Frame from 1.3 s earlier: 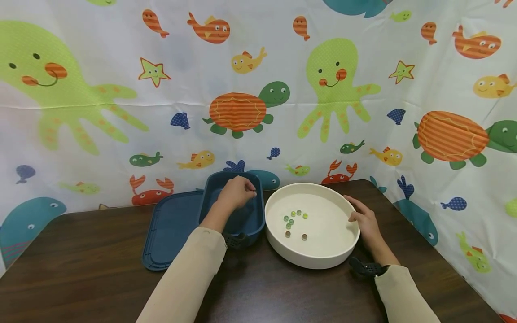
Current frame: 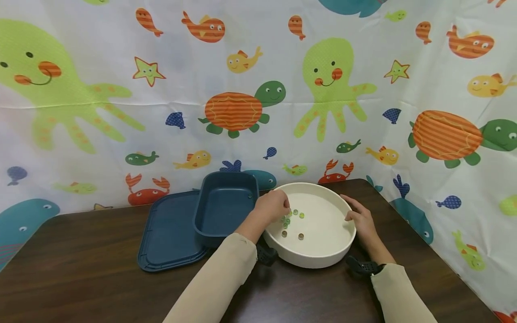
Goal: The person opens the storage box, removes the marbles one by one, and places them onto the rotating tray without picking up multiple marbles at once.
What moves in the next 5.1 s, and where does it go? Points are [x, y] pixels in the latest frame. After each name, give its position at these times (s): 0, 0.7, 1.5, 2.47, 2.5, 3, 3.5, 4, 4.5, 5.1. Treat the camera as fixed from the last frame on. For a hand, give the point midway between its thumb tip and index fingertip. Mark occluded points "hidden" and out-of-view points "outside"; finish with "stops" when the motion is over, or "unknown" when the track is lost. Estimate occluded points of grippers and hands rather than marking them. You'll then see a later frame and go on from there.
left hand: [272, 210] [273, 211] [239, 182] [235, 196] [235, 197] [237, 200] [241, 191] [264, 193] [274, 206] [274, 209]

